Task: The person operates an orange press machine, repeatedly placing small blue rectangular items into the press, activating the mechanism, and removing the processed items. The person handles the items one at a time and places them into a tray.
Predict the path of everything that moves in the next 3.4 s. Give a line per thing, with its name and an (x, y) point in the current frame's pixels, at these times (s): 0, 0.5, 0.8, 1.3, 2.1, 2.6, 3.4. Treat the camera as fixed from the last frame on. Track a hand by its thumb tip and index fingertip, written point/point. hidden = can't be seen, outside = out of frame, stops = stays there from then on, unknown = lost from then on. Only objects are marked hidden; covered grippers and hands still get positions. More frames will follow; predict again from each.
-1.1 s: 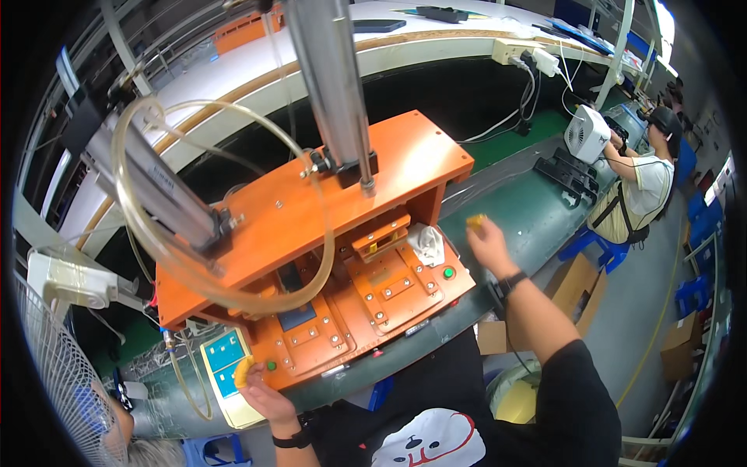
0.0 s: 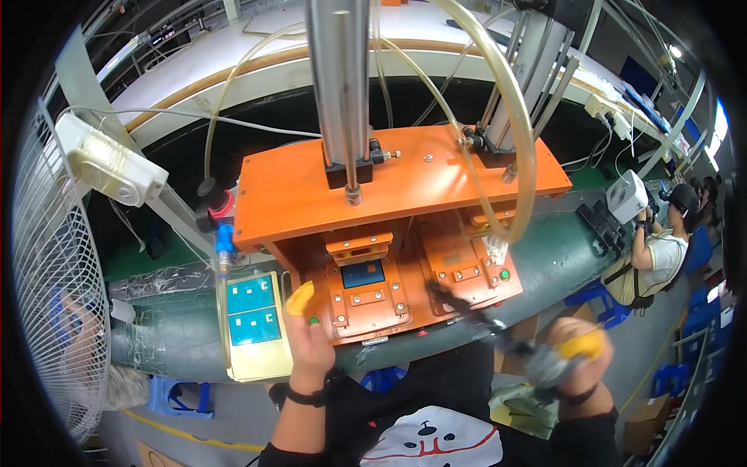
black plastic frame part: (490, 327) (357, 282) (362, 286) (365, 294) (365, 294) (365, 294) (376, 286)
blue rectangular sheet: (253, 326) (253, 326) (253, 326) (253, 326) (255, 324) (196, 318) (347, 418)
left hand: (313, 319)/(308, 289) (315, 314)/(310, 287) (318, 315)/(315, 289) (327, 349)/(314, 323) (285, 338)/(267, 322) (169, 313)/(160, 308) (307, 397)/(296, 378)
right hand: (566, 368)/(558, 349) (378, 329)/(369, 320) (368, 336)/(363, 295) (368, 402)/(360, 381) (319, 396)/(313, 384) (317, 399)/(303, 382) (402, 320)/(404, 311)

